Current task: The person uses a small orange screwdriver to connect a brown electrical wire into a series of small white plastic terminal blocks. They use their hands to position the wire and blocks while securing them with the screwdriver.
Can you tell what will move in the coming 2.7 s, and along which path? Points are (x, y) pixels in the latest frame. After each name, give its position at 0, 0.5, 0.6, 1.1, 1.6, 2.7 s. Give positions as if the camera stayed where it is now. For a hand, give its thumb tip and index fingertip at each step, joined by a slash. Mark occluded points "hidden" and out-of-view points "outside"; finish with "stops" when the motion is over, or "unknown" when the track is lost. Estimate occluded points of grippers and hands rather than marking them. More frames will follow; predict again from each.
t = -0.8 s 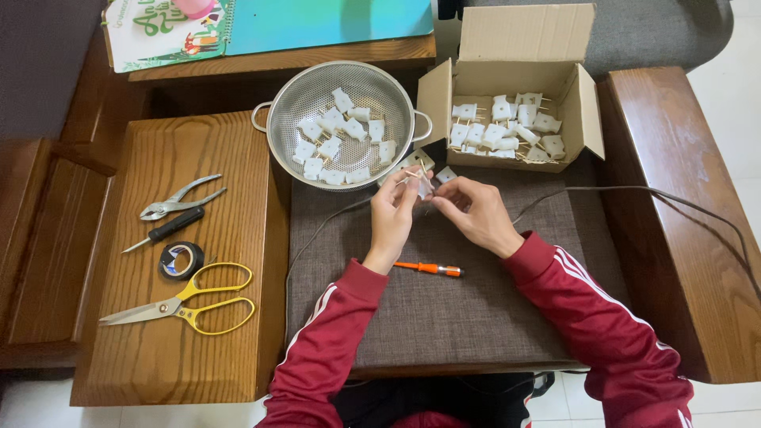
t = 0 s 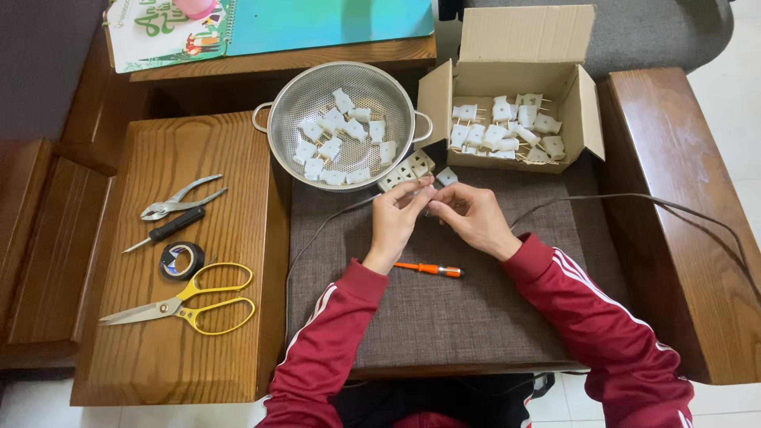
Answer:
small white plastic plug housing: (428, 202) (441, 199) (442, 198) (431, 200) (431, 203) (441, 187)
left hand: (435, 189)/(433, 179) (439, 196)/(445, 193) (439, 197)/(446, 192) (435, 191)/(436, 184) (437, 190)/(436, 183) (430, 188)/(427, 182)
right hand: (433, 205)/(432, 201) (443, 189)/(444, 180) (445, 188)/(443, 181) (435, 201)/(437, 195) (435, 203)/(431, 201) (449, 188)/(449, 173)

